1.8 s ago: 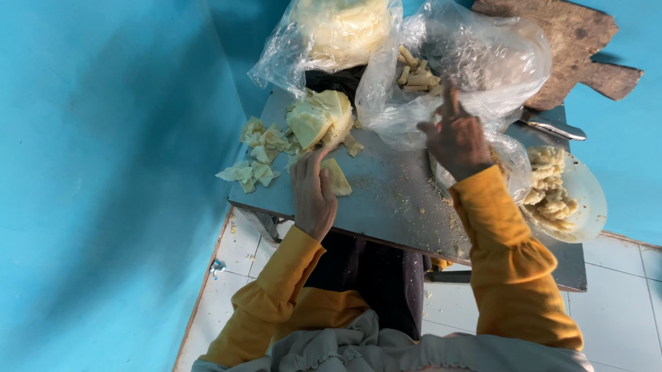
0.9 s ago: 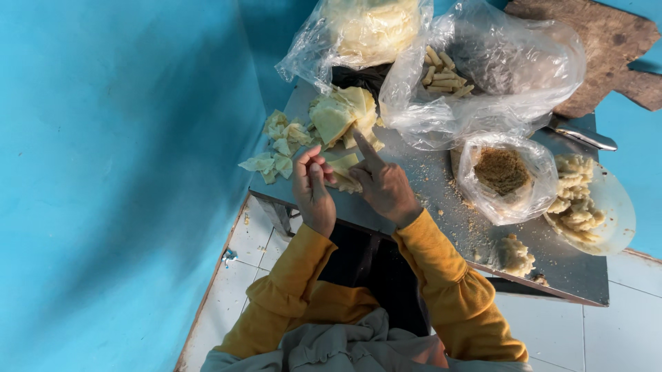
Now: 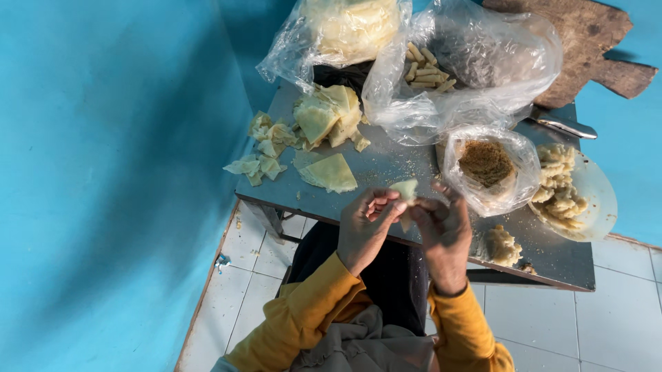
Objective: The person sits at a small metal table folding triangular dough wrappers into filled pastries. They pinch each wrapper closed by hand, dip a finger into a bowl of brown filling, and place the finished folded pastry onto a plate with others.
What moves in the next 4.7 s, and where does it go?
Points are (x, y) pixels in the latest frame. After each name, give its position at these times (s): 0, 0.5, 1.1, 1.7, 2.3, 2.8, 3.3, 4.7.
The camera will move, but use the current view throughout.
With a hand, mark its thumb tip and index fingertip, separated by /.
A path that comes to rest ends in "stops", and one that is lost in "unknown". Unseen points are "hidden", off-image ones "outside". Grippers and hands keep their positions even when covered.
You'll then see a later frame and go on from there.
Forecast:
triangular dough wrapper: (404, 193) (418, 215) (449, 229) (402, 220) (401, 228) (406, 227) (406, 223) (401, 218)
triangular dough wrapper: hidden hidden (369, 204) (330, 170) stops
left hand: (398, 204)/(396, 197) (414, 230)/(406, 221) (352, 191)/(356, 194) (381, 232)/(384, 215) (384, 242)/(387, 228) (388, 239)/(392, 232) (395, 232)/(394, 223) (380, 227)/(382, 223)
right hand: (416, 212)/(434, 185) (416, 236)/(447, 206) (465, 230)/(484, 210) (448, 246)/(459, 221) (495, 301)/(490, 260) (429, 235)/(404, 212) (410, 248)/(409, 224) (486, 167)/(504, 146)

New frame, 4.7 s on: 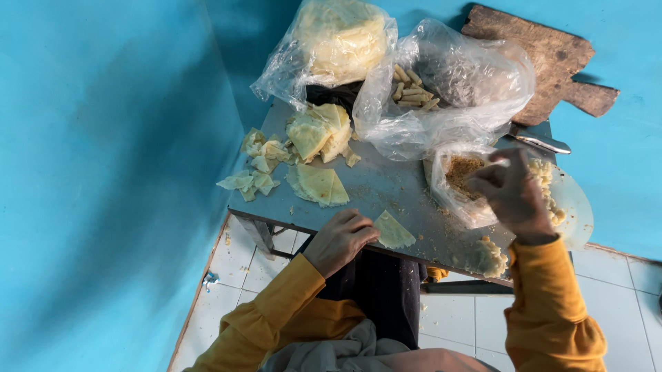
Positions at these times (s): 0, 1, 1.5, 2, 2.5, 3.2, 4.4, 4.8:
triangular dough wrapper: (392, 231) (393, 231) (392, 232) (390, 232) (387, 226) (387, 222) (387, 222) (386, 214)
left hand: (372, 241)/(373, 236) (373, 243)/(382, 229) (372, 244)/(380, 225) (376, 249)/(379, 233) (378, 244)/(385, 234) (382, 244)/(382, 235) (378, 244)/(376, 228) (368, 202)/(358, 171)
right hand: (471, 181)/(487, 160) (414, 236)/(416, 206) (412, 233)/(402, 194) (407, 236)/(400, 194) (401, 245)/(400, 199) (404, 241)/(398, 208) (402, 233)/(396, 202) (390, 221)/(392, 186)

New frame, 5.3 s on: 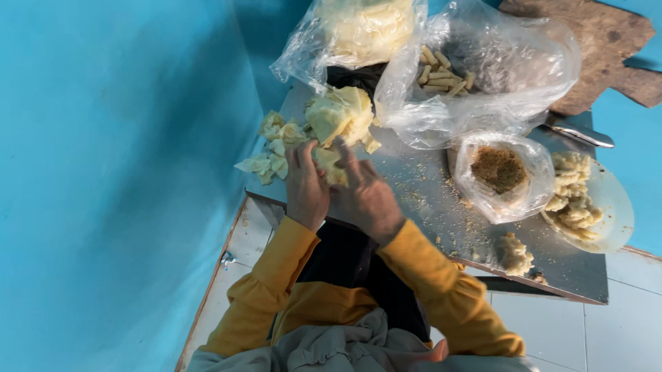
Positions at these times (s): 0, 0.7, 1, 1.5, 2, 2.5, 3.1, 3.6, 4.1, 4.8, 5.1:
triangular dough wrapper: (330, 163) (331, 168) (327, 169) (329, 168) (338, 174) (403, 225) (412, 208) (419, 205) (404, 214) stops
left hand: (317, 171)/(315, 139) (317, 173)/(314, 142) (322, 177)/(315, 143) (321, 175)/(316, 142) (323, 174)/(318, 143) (380, 242)/(388, 209) (393, 202)/(398, 197) (394, 218)/(399, 217) (378, 231)/(383, 228) stops
right hand: (346, 183)/(344, 139) (348, 169)/(345, 132) (345, 168)/(341, 137) (341, 171)/(343, 132) (349, 156)/(354, 120) (432, 243)/(418, 223) (509, 311)/(501, 265) (511, 313)/(507, 269) (524, 303)/(522, 263) (520, 322)/(515, 292) (519, 306)/(504, 270)

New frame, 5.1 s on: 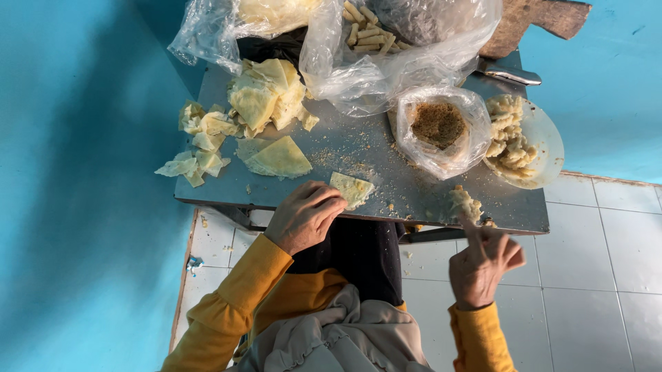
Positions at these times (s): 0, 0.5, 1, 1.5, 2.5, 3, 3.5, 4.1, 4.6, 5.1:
right hand: (479, 246)/(462, 217) (486, 250)/(477, 210) (478, 245)/(455, 217) (471, 243)/(444, 223) (372, 209)/(344, 189) (389, 196)/(366, 182) (433, 128)/(430, 101) (356, 190)/(354, 180) (379, 194)/(378, 174) (379, 195)/(369, 168)

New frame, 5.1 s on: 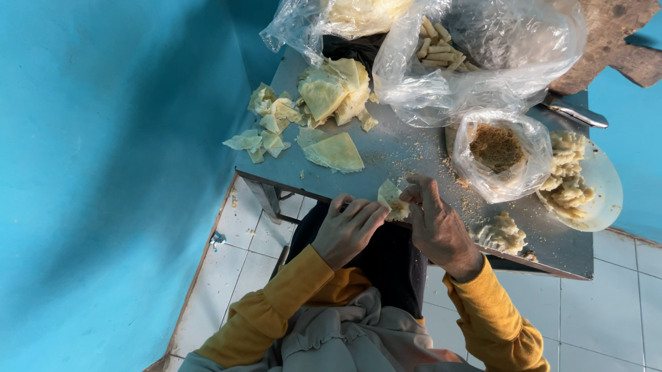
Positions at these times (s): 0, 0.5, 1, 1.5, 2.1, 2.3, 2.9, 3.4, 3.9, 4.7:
triangular dough wrapper: (393, 202) (388, 194) (390, 193) (389, 191) (391, 196) (390, 190) (389, 188) (391, 195) (389, 183) hidden
left hand: (380, 219)/(384, 208) (381, 204)/(383, 201) (386, 208)/(386, 206) (387, 208)/(389, 198) (387, 193)/(385, 192) (386, 200)/(380, 197) (379, 205)/(380, 196) (377, 218)/(373, 199) (325, 152)/(325, 120) (315, 146)/(318, 130)
right hand: (415, 207)/(411, 179) (396, 202)/(392, 169) (413, 211)/(401, 182) (398, 194)/(394, 162) (401, 197)/(394, 156) (401, 197)/(402, 168) (401, 196)/(399, 164) (408, 211)/(401, 179) (394, 184)/(397, 141) (347, 149)/(356, 118)

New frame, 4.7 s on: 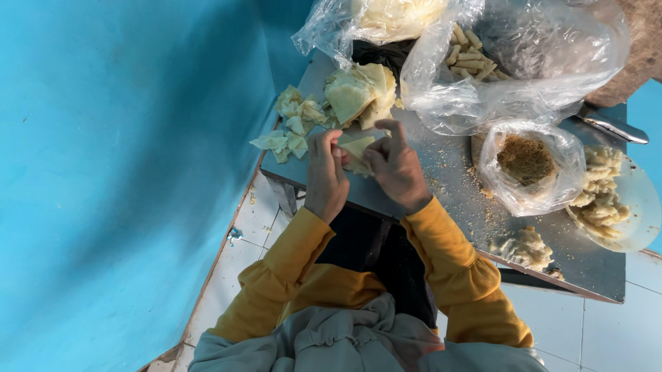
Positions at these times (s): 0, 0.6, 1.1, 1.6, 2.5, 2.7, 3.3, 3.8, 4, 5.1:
triangular dough wrapper: (357, 153) (409, 190) (410, 203) (410, 203) (412, 208) (412, 207) (419, 204) (436, 196) (419, 211) (419, 211)
thin dough wrapper piece: hidden hidden hidden hidden (401, 175) (398, 174) (362, 154) stops
left hand: (336, 149)/(341, 133) (394, 231)/(399, 209) (392, 229)/(391, 218) (391, 226)/(391, 220) (395, 224)/(397, 219) (394, 223)/(398, 219) (397, 211)/(399, 206) (415, 194)/(419, 194) (396, 216)/(400, 214) (400, 223)/(401, 216)
right hand: (368, 153)/(379, 123) (425, 218)/(422, 203) (515, 294)/(507, 250) (429, 195)/(429, 180) (426, 194)/(432, 165) (410, 168)/(406, 140) (412, 207)/(420, 156) (461, 191)/(466, 169) (458, 214)/(433, 189) (493, 150)/(506, 131)

